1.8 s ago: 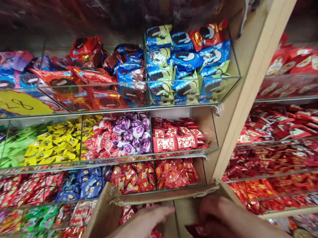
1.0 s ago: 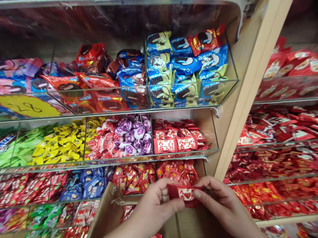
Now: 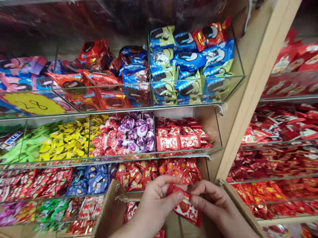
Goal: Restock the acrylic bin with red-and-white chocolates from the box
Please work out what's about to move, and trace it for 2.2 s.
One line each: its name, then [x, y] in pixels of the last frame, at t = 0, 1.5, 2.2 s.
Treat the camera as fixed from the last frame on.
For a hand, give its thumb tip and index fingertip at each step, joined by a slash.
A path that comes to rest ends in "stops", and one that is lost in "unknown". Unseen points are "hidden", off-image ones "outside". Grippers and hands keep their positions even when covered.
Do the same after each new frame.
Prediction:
red-and-white chocolate packets: [185, 206] [164, 175] [176, 187]
left hand: [185, 193]/[182, 183] [163, 172]/[160, 164] [174, 187]/[168, 173]
right hand: [192, 198]/[194, 201] [169, 134]/[173, 132] [180, 172]/[180, 172]

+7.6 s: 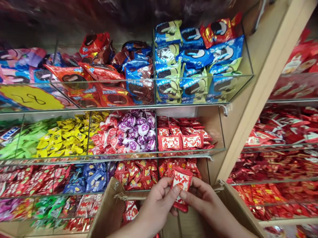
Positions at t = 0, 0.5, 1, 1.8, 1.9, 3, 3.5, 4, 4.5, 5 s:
red-and-white chocolate packets: [181, 185] [212, 137] [200, 131] [194, 130] [194, 131] [194, 134] [194, 133] [193, 134] [191, 132] [190, 132]
left hand: [181, 187]/[183, 188] [187, 139]/[192, 134] [189, 138]/[189, 138] [186, 141]/[189, 136] [185, 141]/[189, 137] [187, 139]/[186, 141] [190, 140]/[188, 138] [189, 139]/[183, 142] [188, 140]/[185, 137] [180, 139]/[184, 135]
right hand: [182, 195]/[179, 187] [223, 137]/[218, 135] [215, 137]/[213, 141] [206, 138]/[199, 135] [204, 137]/[200, 137] [207, 134]/[201, 137] [206, 135]/[203, 138] [214, 123]/[208, 124] [205, 137]/[199, 132] [204, 137]/[202, 138]

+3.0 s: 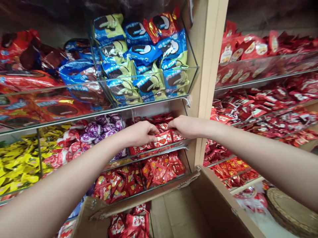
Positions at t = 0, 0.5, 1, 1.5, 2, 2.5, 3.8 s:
left hand: [157, 139]/[158, 141] [160, 139]/[159, 138] [159, 138]/[155, 142] [157, 140]/[156, 137] [150, 141]/[155, 136] [155, 142]/[152, 145] [165, 143]/[162, 140]
right hand: [175, 131]/[171, 134] [175, 132]/[174, 134] [178, 118]/[174, 120] [174, 133]/[169, 129] [173, 134]/[172, 135] [177, 132]/[175, 134] [178, 140]/[173, 135]

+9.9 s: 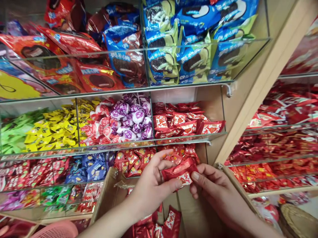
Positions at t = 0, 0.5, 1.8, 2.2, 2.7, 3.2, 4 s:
red-and-white chocolate packets: [181, 172] [177, 177] [187, 165] [189, 113] [183, 115] [184, 115] [190, 113]
left hand: [184, 181]/[175, 153] [176, 178]/[171, 166] [177, 165]/[178, 152] [176, 119]/[186, 118] [177, 121]/[177, 118] [180, 122]/[182, 119] [179, 123]/[190, 116]
right hand: [192, 173]/[193, 180] [189, 181]/[186, 184] [205, 180]/[192, 166] [200, 108]/[201, 110] [186, 116]/[188, 119] [189, 113]/[191, 115] [198, 104]/[193, 104]

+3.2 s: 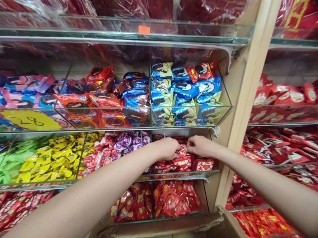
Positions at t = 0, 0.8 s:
left hand: [179, 157]/[181, 153] [178, 158]/[188, 151]
right hand: [188, 148]/[189, 150] [195, 141]/[191, 140]

